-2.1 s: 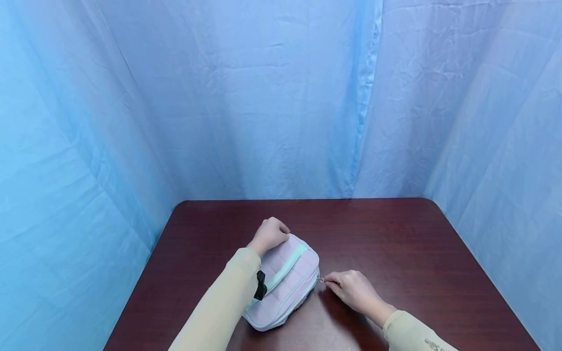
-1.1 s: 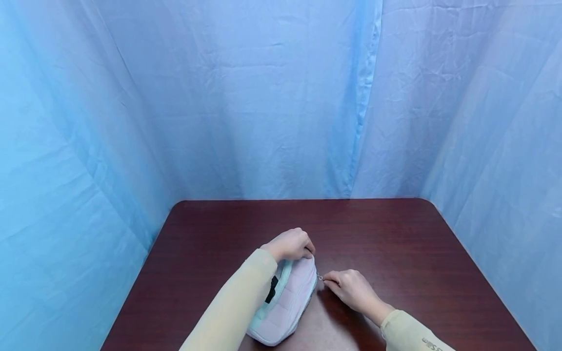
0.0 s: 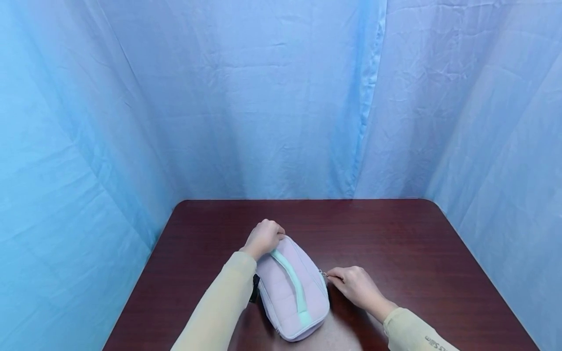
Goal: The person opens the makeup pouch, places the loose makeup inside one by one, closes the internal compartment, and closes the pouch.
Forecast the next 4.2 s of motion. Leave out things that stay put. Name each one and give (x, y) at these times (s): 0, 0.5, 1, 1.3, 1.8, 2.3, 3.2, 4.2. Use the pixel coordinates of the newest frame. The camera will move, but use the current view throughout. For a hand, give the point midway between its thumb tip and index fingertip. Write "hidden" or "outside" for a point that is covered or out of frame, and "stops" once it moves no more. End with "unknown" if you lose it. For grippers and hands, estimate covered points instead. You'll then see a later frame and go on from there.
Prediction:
lilac makeup pouch with mint handle: (292, 288) (290, 280) (290, 281) (291, 281) (289, 280) (286, 276) (282, 267) (279, 264)
left hand: (286, 236) (270, 238) (282, 235) (310, 250) (317, 262) (309, 251) (288, 239) (281, 236)

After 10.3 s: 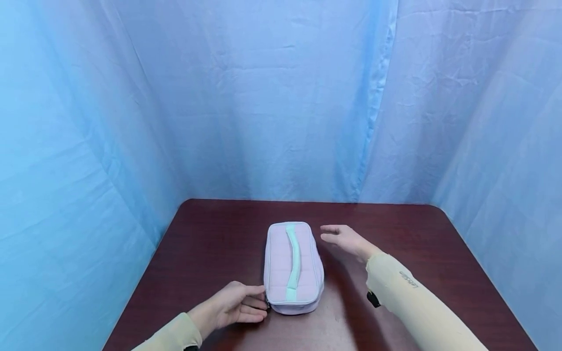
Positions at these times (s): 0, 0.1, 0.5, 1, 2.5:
left hand: (266, 293) (268, 296) (273, 301) (277, 303) (265, 261)
right hand: (322, 231) (319, 228) (305, 225) (307, 223) (340, 231)

